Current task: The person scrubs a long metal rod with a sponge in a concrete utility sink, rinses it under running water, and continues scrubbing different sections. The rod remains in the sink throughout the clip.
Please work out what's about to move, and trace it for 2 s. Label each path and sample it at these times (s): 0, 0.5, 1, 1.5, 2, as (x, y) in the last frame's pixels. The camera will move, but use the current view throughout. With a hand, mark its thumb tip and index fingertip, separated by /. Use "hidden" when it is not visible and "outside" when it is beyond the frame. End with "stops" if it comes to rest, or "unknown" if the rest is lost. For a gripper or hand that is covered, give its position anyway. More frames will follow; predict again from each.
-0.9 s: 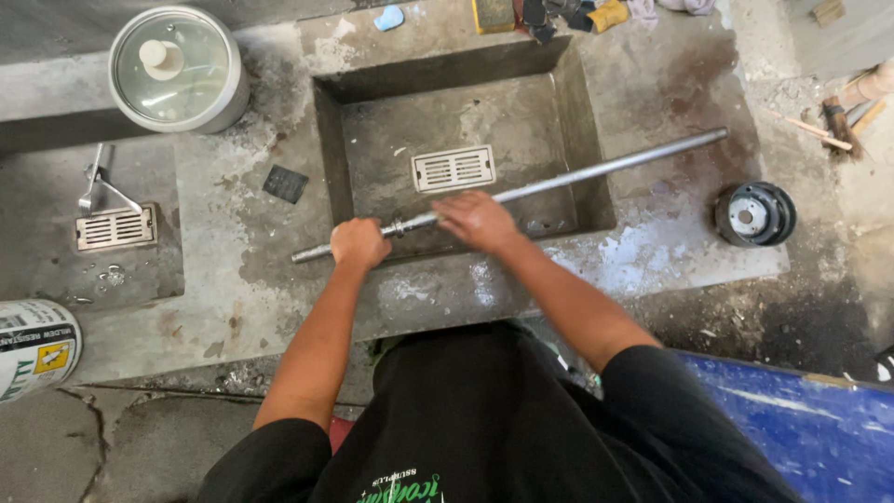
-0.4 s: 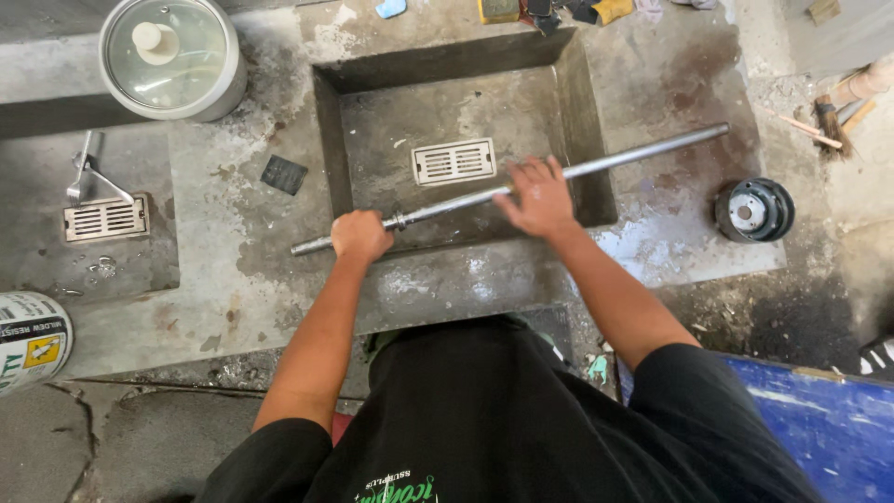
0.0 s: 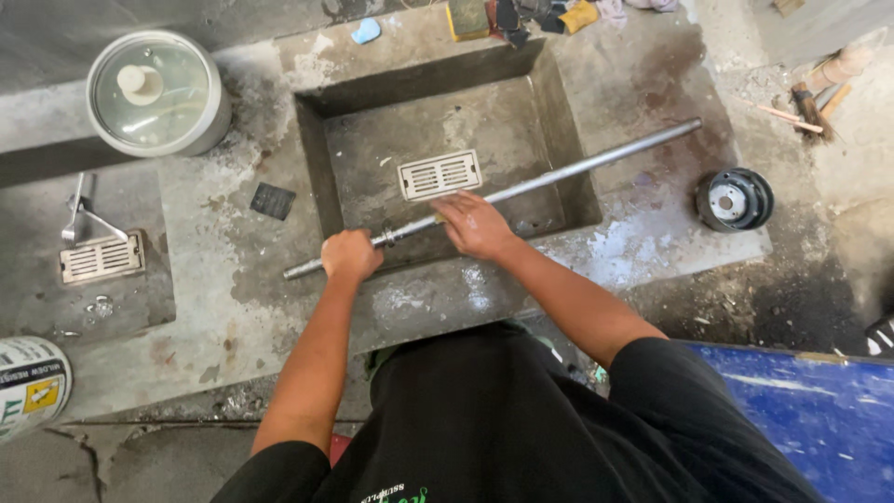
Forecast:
yellow sponge: (446, 214) (535, 156) (443, 215) (567, 165) (513, 179)
right hand: (446, 226)/(436, 205) (547, 165)/(537, 147) (441, 223)/(438, 214) (545, 178)/(541, 174) (477, 199)/(473, 192)

